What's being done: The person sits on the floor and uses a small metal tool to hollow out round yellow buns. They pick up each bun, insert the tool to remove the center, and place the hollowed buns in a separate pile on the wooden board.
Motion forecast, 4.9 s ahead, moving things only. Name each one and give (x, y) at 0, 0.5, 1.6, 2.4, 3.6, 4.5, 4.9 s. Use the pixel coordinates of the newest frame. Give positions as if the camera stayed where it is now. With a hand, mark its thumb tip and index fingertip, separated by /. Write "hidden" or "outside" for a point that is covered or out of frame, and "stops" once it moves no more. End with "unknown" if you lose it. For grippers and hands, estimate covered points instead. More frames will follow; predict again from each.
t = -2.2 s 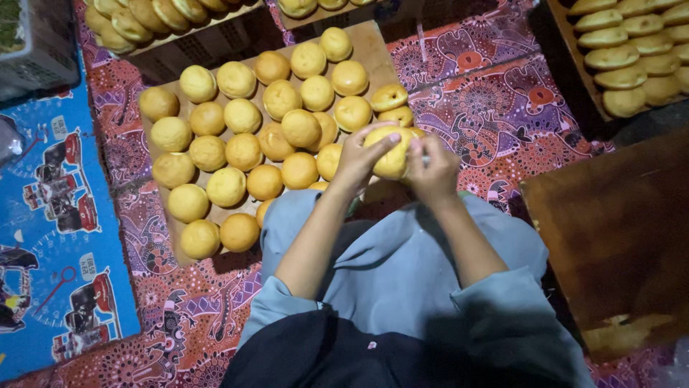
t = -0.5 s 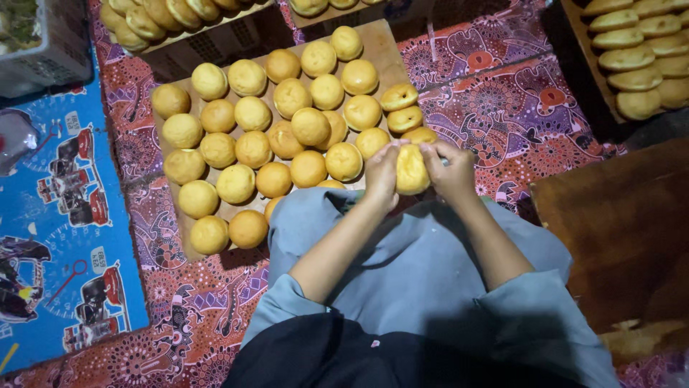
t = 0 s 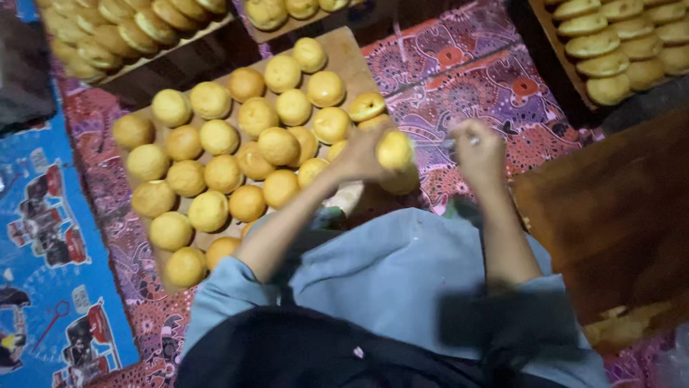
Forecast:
small metal tool: (436, 143) (423, 75) (394, 81) (436, 89) hidden (396, 257) (407, 238)
round yellow bun: (394, 151) (365, 82) (366, 90) (362, 83) stops
round yellow bun: (339, 152) (339, 152) (339, 152) (355, 150) (358, 277) (371, 271) (384, 264)
left hand: (403, 175)/(399, 129) (355, 94)/(365, 67) (354, 99)/(373, 68) (363, 163)/(334, 143) (364, 255)/(360, 230) (367, 251)/(368, 232) (374, 241)/(377, 225)
right hand: (454, 127)/(452, 133) (382, 128)/(410, 94) (364, 133)/(388, 87) (460, 82)/(449, 88) (381, 264)/(395, 276) (402, 246)/(405, 252) (403, 238)/(403, 244)

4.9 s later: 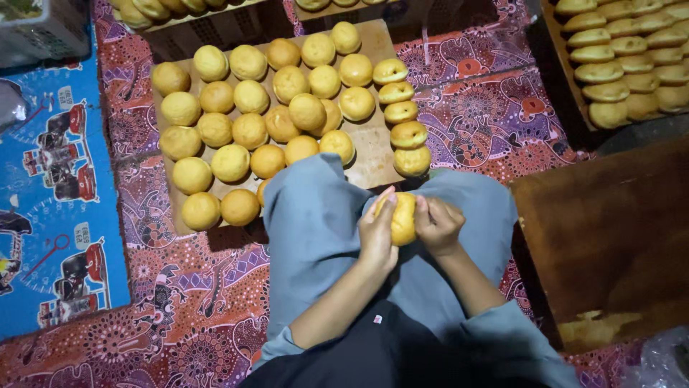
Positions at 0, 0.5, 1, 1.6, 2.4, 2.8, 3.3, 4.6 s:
small metal tool: (427, 194) (438, 182) (473, 157) (462, 150) (402, 203) (415, 202) (420, 200) hidden
round yellow bun: (402, 218) (397, 184) (385, 162) stops
round yellow bun: (337, 148) (337, 148) (337, 148) (354, 136) (375, 185) (389, 194) stops
left hand: (392, 198)/(395, 188) (402, 208)/(405, 165) (377, 177)/(389, 148) (367, 137)/(337, 114) (368, 168)/(376, 157) (389, 172)/(394, 164) (391, 177)/(395, 168) (387, 178)/(392, 174)
right hand: (421, 196)/(420, 202) (452, 165)/(451, 169) (490, 146)/(486, 152) (464, 149)/(465, 147) (402, 197)/(412, 203) (410, 184)/(415, 199) (409, 184)/(409, 193) (407, 175)/(407, 183)

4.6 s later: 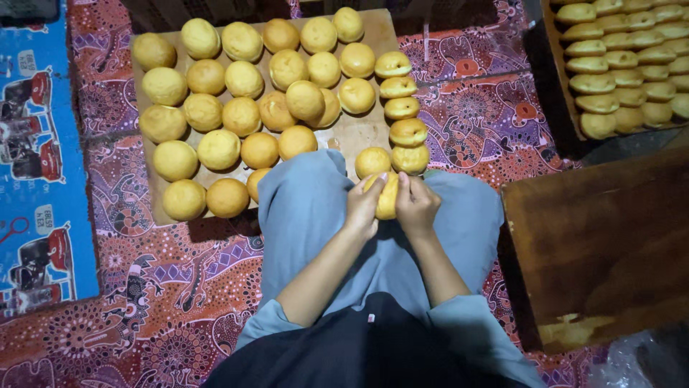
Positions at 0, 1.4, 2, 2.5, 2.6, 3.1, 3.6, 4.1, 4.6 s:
small metal tool: hidden (434, 163) (428, 167) (417, 160) (407, 169) (414, 179) (411, 188) (422, 192) (424, 189)
round yellow bun: (385, 195) (381, 131) (377, 136) stops
round yellow bun: (356, 96) (356, 96) (359, 94) (372, 107) (368, 123) (379, 151) (386, 162) (396, 181) (397, 179)
left hand: (383, 177)/(387, 173) (366, 146)/(379, 120) (360, 103)/(344, 82) (366, 109)/(357, 84) (366, 119)/(359, 103) (368, 129)/(365, 128) (392, 143)/(394, 137) (406, 156)/(411, 155) (404, 155)/(408, 155)
right hand: (404, 175)/(403, 183) (455, 148)/(444, 166) (448, 153)/(438, 168) (429, 168)/(427, 164) (420, 175)/(419, 170) (414, 185)/(421, 182) (419, 185)/(422, 189) (422, 174)/(422, 183) (422, 169)/(420, 177)

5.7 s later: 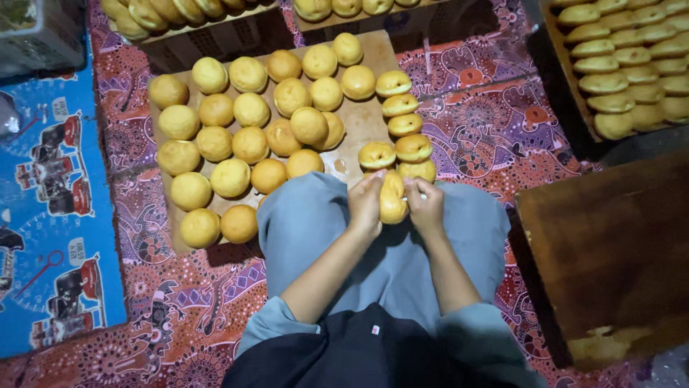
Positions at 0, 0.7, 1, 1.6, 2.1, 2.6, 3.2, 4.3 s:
small metal tool: (418, 196) (424, 183) (437, 178) (432, 179) (424, 179) (424, 166) (418, 196) (429, 202)
round yellow bun: (393, 198) (395, 167) (375, 124) stops
round yellow bun: (357, 82) (357, 82) (357, 82) (357, 82) (354, 80) (360, 90) (377, 171) (400, 191)
left hand: (381, 175)/(387, 171) (391, 194)/(399, 149) (368, 139)/(377, 110) (356, 82)/(347, 81) (359, 85)/(336, 67) (358, 88)/(353, 67) (371, 150)/(377, 144) (408, 173)/(409, 171)
right hand: (409, 178)/(408, 190) (440, 166)/(435, 175) (462, 164)/(450, 178) (451, 163)/(444, 178) (443, 163)/(434, 175) (430, 164)/(430, 167) (425, 191)/(428, 195) (426, 183)/(423, 188)

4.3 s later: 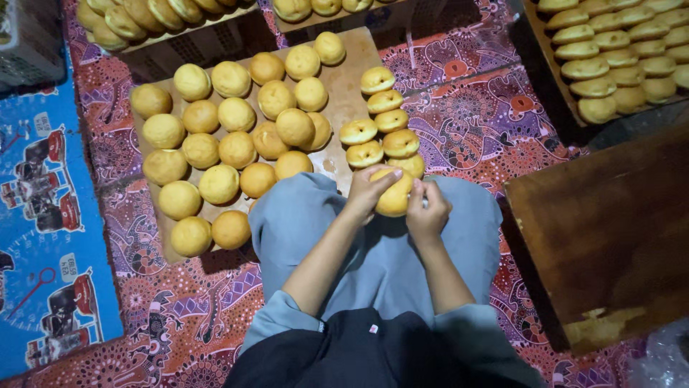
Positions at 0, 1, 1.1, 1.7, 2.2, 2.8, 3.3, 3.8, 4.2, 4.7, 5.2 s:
small metal tool: (422, 200) (428, 199) (425, 198) (453, 174) (459, 172) (446, 183) (430, 174) (406, 141) (401, 158) (417, 171) (423, 176)
round yellow bun: (393, 192) (401, 197) (400, 198) (363, 114) (359, 107) (349, 106) stops
round yellow bun: (329, 48) (329, 48) (329, 48) (329, 48) (329, 48) (337, 51) (362, 54) (358, 129) (373, 156) (380, 159) (394, 167)
left hand: (399, 173)/(401, 171) (395, 176)/(400, 172) (396, 176)/(400, 171) (359, 134)/(372, 100) (351, 123)/(367, 101) (342, 54)/(321, 44) (353, 48)/(352, 28) (343, 109)/(355, 99) (377, 138)/(380, 131) (378, 133)/(384, 129) (398, 143)/(400, 140)
right hand: (418, 182)/(416, 188) (423, 179)/(421, 182) (422, 177)/(420, 181) (472, 175)/(465, 179) (480, 171)/(468, 177) (471, 171)/(455, 179) (458, 159)/(443, 166) (415, 134)/(419, 138) (394, 151)/(398, 157) (426, 154)/(423, 161) (419, 155)/(416, 165)

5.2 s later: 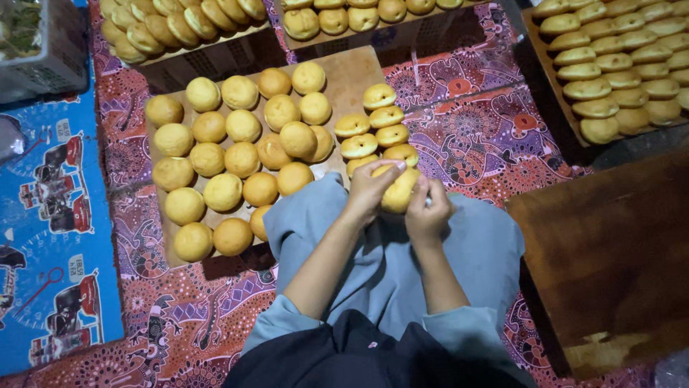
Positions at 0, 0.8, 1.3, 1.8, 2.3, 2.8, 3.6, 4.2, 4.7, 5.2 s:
small metal tool: (426, 198) (422, 195) (414, 191) (424, 191) (427, 196) (461, 179) (433, 163) (404, 141) (429, 143) (424, 139)
round yellow bun: (398, 189) (394, 189) (389, 187) (394, 187) (394, 186) (362, 116) (351, 108) (352, 99) stops
round yellow bun: (298, 139) (298, 139) (298, 139) (298, 139) (298, 139) (298, 139) (298, 139) (300, 134) (302, 139) (349, 123)
left hand: (402, 166)/(405, 163) (392, 165)/(395, 161) (382, 161)/(386, 158) (390, 164)/(394, 161) (404, 175)/(400, 161) (355, 138)/(366, 102) (342, 117)/(356, 92) (309, 122)/(290, 104) (303, 141)/(292, 120) (345, 119)/(342, 103)
right hand: (423, 179)/(419, 188) (421, 175)/(413, 183) (417, 173)/(410, 173) (421, 172)/(414, 178) (421, 175)/(416, 180) (485, 164)/(473, 178) (447, 149)/(442, 162) (407, 139)/(408, 139) (437, 139)/(443, 144) (429, 149)/(436, 150)

